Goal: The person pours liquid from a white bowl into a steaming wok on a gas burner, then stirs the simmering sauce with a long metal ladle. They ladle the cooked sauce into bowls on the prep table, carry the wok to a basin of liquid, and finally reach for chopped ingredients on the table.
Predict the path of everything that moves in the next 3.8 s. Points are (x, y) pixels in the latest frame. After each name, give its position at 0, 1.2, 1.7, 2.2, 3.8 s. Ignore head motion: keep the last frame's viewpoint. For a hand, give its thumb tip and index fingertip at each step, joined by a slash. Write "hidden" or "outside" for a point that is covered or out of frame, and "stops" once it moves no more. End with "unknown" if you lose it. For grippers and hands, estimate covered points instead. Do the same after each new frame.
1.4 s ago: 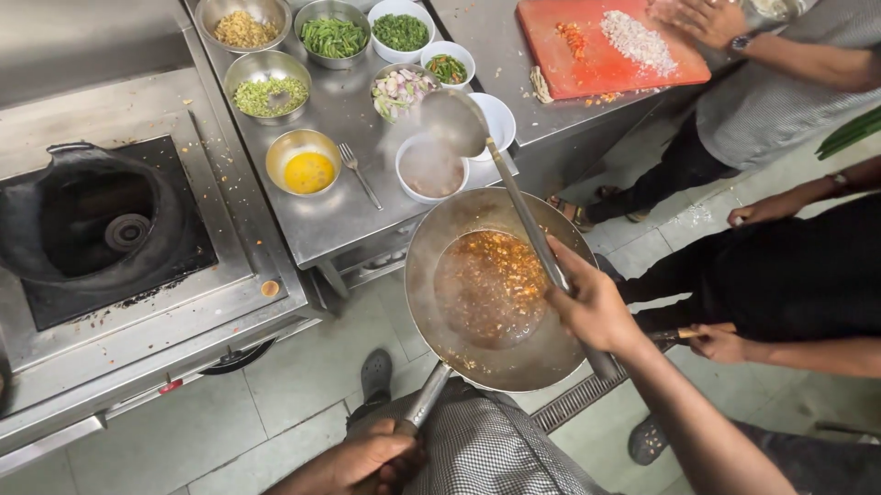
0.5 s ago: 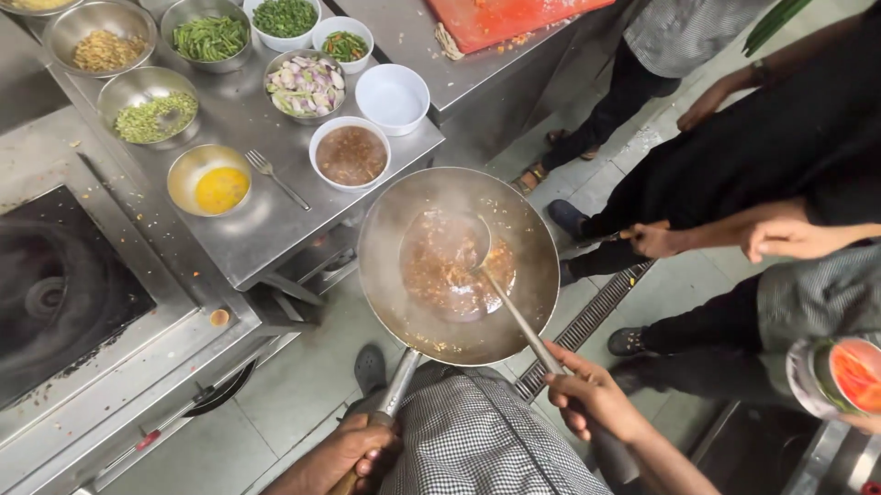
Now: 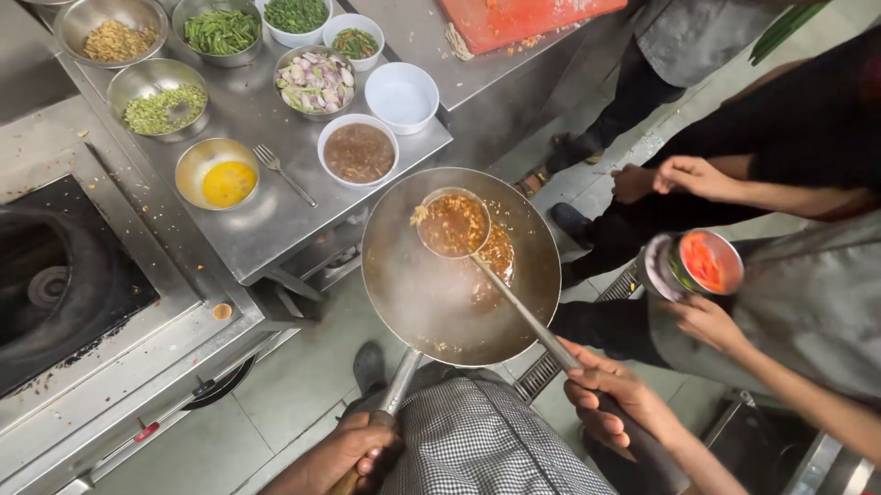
long metal ladle: (534, 325) (460, 202) (448, 196) (456, 203) (547, 339)
right hand: (580, 373)/(550, 340) (483, 225)/(468, 207) (470, 236)/(456, 198) (492, 269)/(490, 217) (595, 394)/(567, 358)

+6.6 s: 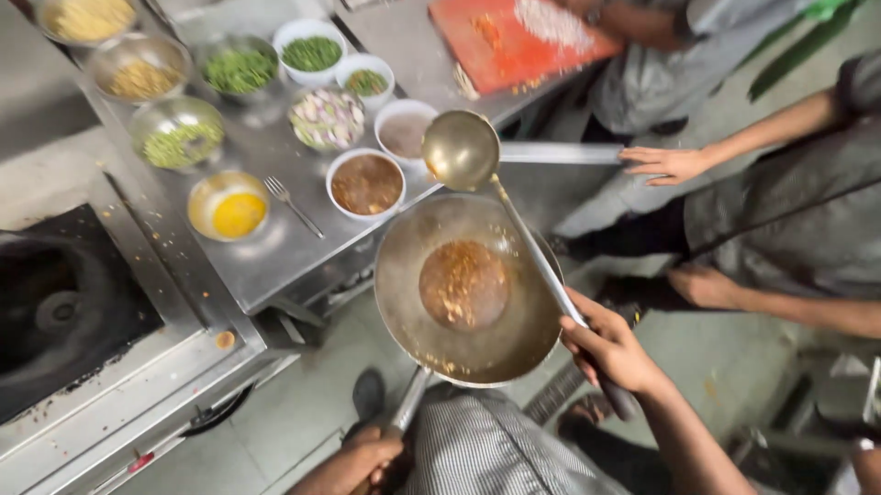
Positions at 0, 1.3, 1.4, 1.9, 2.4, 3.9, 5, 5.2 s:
steel wok with wooden handle: (471, 290) (454, 302) (454, 300) (452, 300) (448, 313) (447, 297) (449, 309) (449, 312)
long metal ladle: (534, 252) (526, 377) (533, 368) (538, 275) (502, 203) (540, 329) (521, 410) (520, 399)
right hand: (562, 322)/(554, 285) (587, 437)/(555, 411) (591, 422)/(560, 405) (586, 313)/(548, 302) (532, 214)/(504, 218) (576, 395)/(563, 348) (592, 480)/(557, 443) (602, 477)/(574, 452)

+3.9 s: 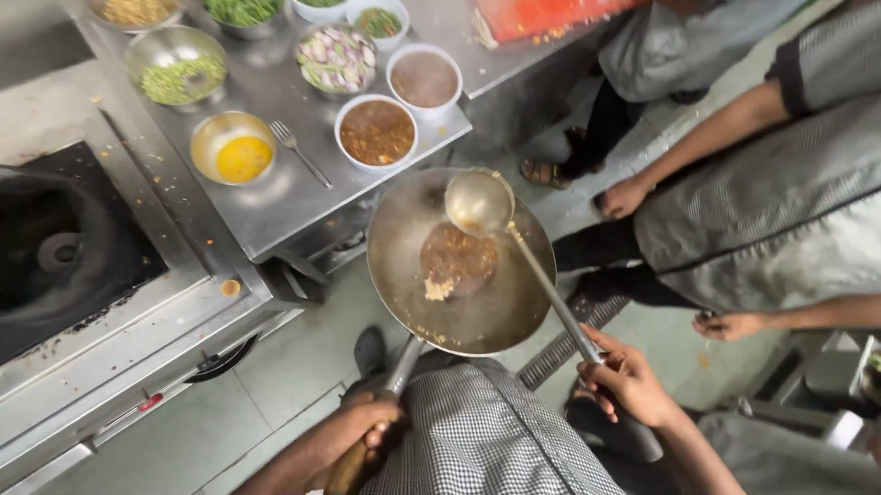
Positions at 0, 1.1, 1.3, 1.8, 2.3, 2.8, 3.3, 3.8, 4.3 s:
steel wok with wooden handle: (461, 263) (463, 275) (464, 277) (449, 264) (442, 274) (445, 282) (449, 274) stops
long metal ladle: (553, 300) (530, 378) (530, 367) (561, 276) (525, 142) (497, 138) (531, 217) (544, 333) (518, 357)
right hand: (586, 367)/(575, 320) (599, 448)/(565, 412) (609, 446)/(581, 421) (616, 334)/(571, 307) (557, 174)/(536, 170) (512, 189)/(506, 169) (562, 300)/(548, 254) (568, 395)/(570, 348) (573, 414)/(543, 381)

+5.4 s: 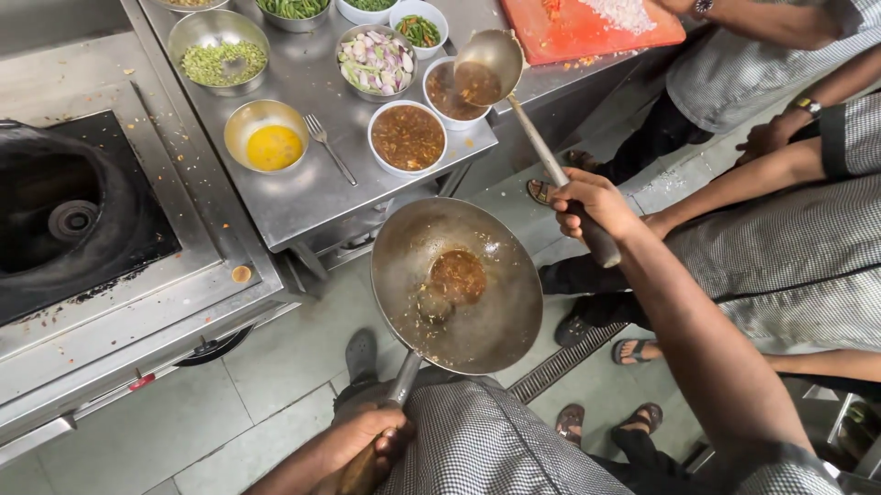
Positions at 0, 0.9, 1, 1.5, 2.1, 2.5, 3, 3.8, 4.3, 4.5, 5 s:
steel wok with wooden handle: (457, 286) (457, 287) (456, 287) (454, 288) (455, 281) (458, 286) (459, 292) (450, 294) (449, 292) (437, 285) (443, 291)
long metal ladle: (540, 146) (534, 165) (529, 171) (498, 196) (540, 316) (524, 345) (535, 333) (493, 214) (519, 338) (499, 383) (475, 386)
left hand: (406, 420)/(396, 432) (407, 422)/(402, 431) (406, 422)/(399, 431) (405, 422)/(392, 432) (405, 413)/(390, 424) (404, 413)/(395, 420) (404, 417)/(395, 424) (402, 419)/(391, 427) (389, 413)/(376, 419) (360, 412)/(343, 414) (341, 392)/(326, 389)
right hand: (558, 191)/(549, 181) (559, 206)/(541, 190) (554, 217)/(535, 197) (522, 272)/(515, 224) (560, 377)/(551, 327) (551, 401)/(541, 357) (578, 401)/(550, 356) (511, 282)/(504, 235) (547, 418)/(529, 371) (511, 465)/(509, 412) (462, 480)/(487, 433)

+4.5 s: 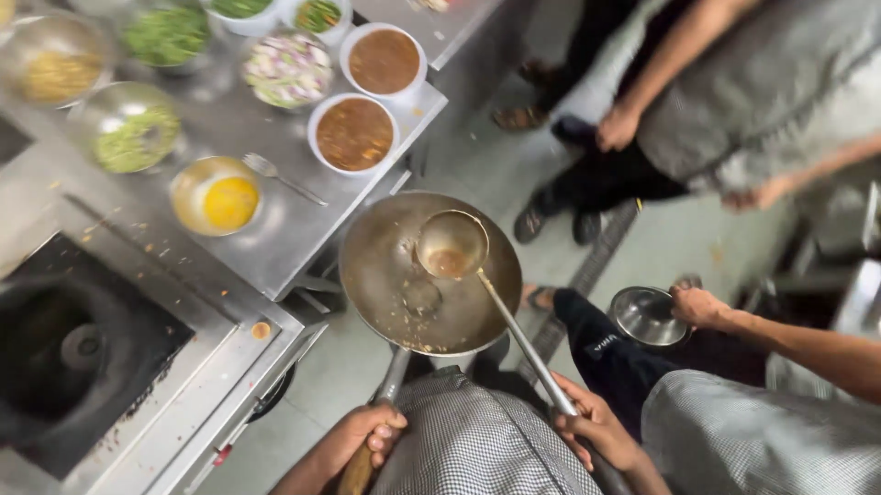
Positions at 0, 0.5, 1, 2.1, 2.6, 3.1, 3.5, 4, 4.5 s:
steel wok with wooden handle: (429, 275) (439, 277) (483, 237) hidden hidden (682, 474) outside outside outside
long metal ladle: (523, 344) (503, 352) (566, 339) (664, 492) outside outside outside outside outside
left hand: (400, 419)/(385, 427) (377, 408)/(361, 410) (379, 317)/(381, 317) unknown
right hand: (558, 416)/(542, 367) (519, 443)/(529, 392) (552, 423)/(566, 390) outside outside outside outside outside outside

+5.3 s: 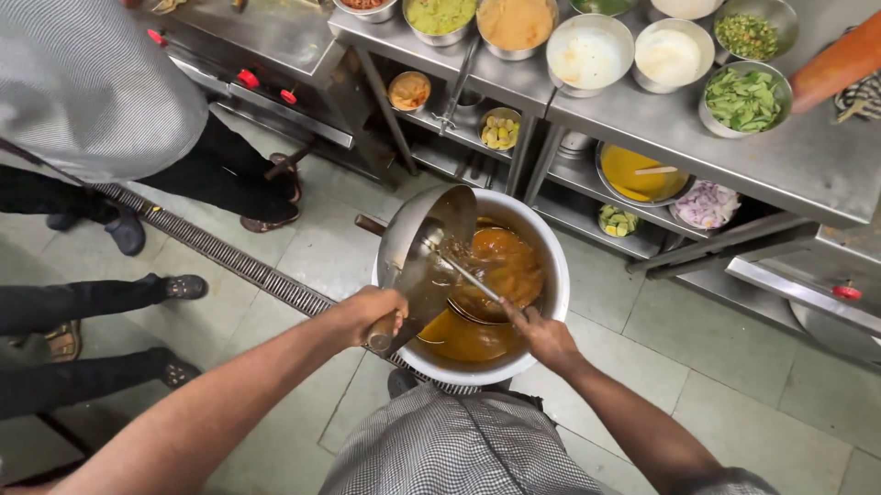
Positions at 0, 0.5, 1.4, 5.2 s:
steel wok with wooden handle: (427, 261) (420, 261) (423, 264) outside
long metal ladle: (482, 286) (548, 333) (554, 307) (437, 453)
left hand: (406, 307)/(406, 312) (400, 313)/(395, 312) (478, 292)/(474, 290) outside
right hand: (537, 335)/(507, 300) (564, 385)/(565, 357) (555, 387)/(567, 364) (506, 480)/(500, 476)

